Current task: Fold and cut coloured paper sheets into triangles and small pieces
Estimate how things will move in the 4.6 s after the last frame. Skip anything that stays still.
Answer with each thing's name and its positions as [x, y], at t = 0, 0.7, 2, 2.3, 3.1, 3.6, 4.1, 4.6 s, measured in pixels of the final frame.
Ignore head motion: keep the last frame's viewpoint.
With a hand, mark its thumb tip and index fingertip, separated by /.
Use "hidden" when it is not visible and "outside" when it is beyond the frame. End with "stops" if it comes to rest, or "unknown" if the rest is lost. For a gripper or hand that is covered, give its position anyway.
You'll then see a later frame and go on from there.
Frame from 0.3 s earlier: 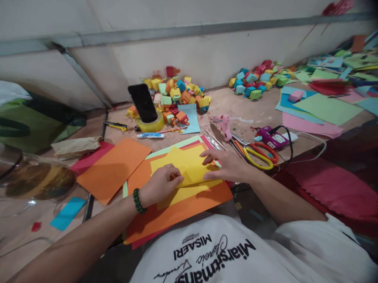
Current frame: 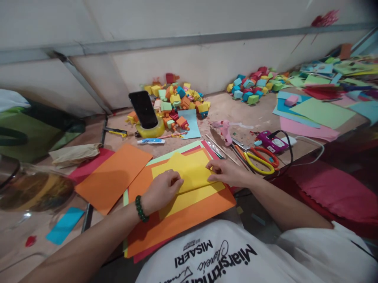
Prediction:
folded yellow paper sheet: [190, 172] [185, 171] [186, 166] [186, 165] [186, 165] [184, 168] [184, 165] [180, 164]
left hand: [181, 179]/[177, 188] [180, 178]/[178, 180] [181, 155]/[178, 168] [181, 156]/[178, 169] [179, 156]/[179, 167] [179, 159]/[179, 165] [175, 159]/[177, 169] [176, 159]/[171, 168]
right hand: [208, 178]/[207, 171] [190, 167]/[204, 161] [183, 154]/[189, 142] [184, 154]/[190, 142] [184, 154]/[191, 142] [187, 148]/[194, 138] [205, 134]/[214, 123] [211, 135]/[219, 124]

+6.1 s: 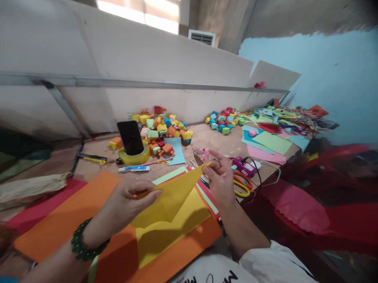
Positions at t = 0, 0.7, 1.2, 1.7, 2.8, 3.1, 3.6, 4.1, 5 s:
folded yellow paper sheet: [169, 197] [169, 200] [168, 207] [168, 211] [168, 204] [169, 202] [168, 212] [168, 208] [165, 213]
left hand: [161, 191]/[155, 203] [161, 193]/[158, 204] [162, 194]/[158, 203] [162, 197]/[154, 209] [165, 194]/[162, 198] [161, 194]/[155, 202] [161, 194]/[156, 204] [158, 194]/[155, 204] [156, 197]/[154, 208]
right hand: [202, 166]/[208, 152] [208, 168]/[217, 151] [210, 169]/[219, 155] [208, 169]/[217, 153] [183, 188]/[191, 172] [186, 188]/[190, 171] [192, 171]/[198, 158] [198, 172]/[204, 156] [201, 173]/[209, 155]

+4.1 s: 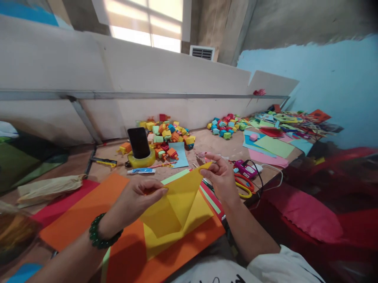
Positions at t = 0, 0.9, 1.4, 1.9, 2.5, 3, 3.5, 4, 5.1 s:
folded yellow paper sheet: [174, 201] [172, 205] [172, 202] [174, 180] [173, 203] [169, 202] [179, 190] [177, 191] [170, 203]
left hand: [165, 188]/[163, 199] [164, 190]/[161, 201] [162, 190]/[162, 198] [148, 186]/[162, 186] [165, 189]/[162, 196] [167, 187]/[159, 197] [157, 192]/[167, 194] [157, 191]/[163, 192] [164, 187]/[158, 194]
right hand: [200, 170]/[205, 156] [202, 170]/[209, 155] [203, 171]/[210, 155] [208, 180]/[216, 167] [205, 173]/[213, 159] [202, 173]/[211, 155] [207, 176]/[218, 155] [212, 180]/[224, 161] [191, 178]/[196, 162]

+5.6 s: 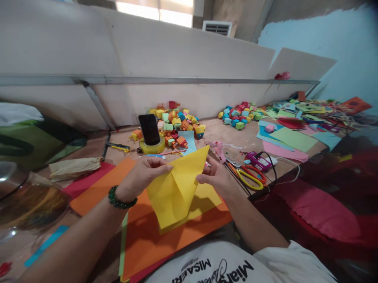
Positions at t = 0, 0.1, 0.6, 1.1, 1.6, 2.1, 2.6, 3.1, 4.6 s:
folded yellow paper sheet: [177, 187] [177, 182] [178, 184] [179, 190] [178, 194] [186, 191] [180, 188] [180, 189] [179, 193]
left hand: [177, 167]/[169, 172] [177, 167]/[169, 173] [177, 164]/[167, 170] [180, 169]/[172, 173] [179, 178]/[173, 182] [196, 193]/[194, 193] [200, 211]/[194, 193] [196, 219]/[192, 200] [195, 238]/[183, 216]
right hand: [195, 177]/[196, 157] [194, 177]/[196, 158] [189, 180]/[192, 164] [202, 178]/[206, 155] [198, 180]/[197, 184] [202, 180]/[198, 185] [198, 184]/[197, 176] [202, 171]/[201, 170] [202, 173]/[204, 171]

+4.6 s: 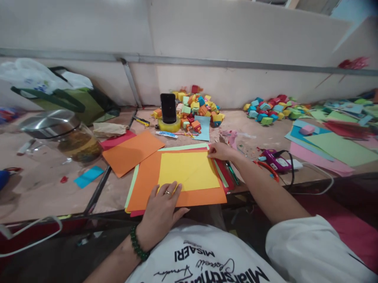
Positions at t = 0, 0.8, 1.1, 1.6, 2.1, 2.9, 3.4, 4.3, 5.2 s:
folded yellow paper sheet: [182, 168] [174, 168] [177, 161] [185, 161] [188, 167] [188, 168] [188, 168] [187, 162] [187, 161]
left hand: [186, 205]/[181, 186] [166, 189]/[160, 169] [164, 178]/[154, 159] [161, 165]/[170, 161] [171, 176]/[176, 177] [173, 184]/[183, 171] [165, 171]/[180, 171] [175, 163]/[166, 172] [176, 165]/[167, 172]
right hand: [209, 158]/[211, 156] [187, 165]/[190, 156] [188, 152]/[190, 153] [202, 154]/[191, 152] [203, 180]/[199, 179] [198, 165]/[190, 162] [198, 170]/[198, 156] [200, 168]/[202, 157] [201, 166]/[204, 154]

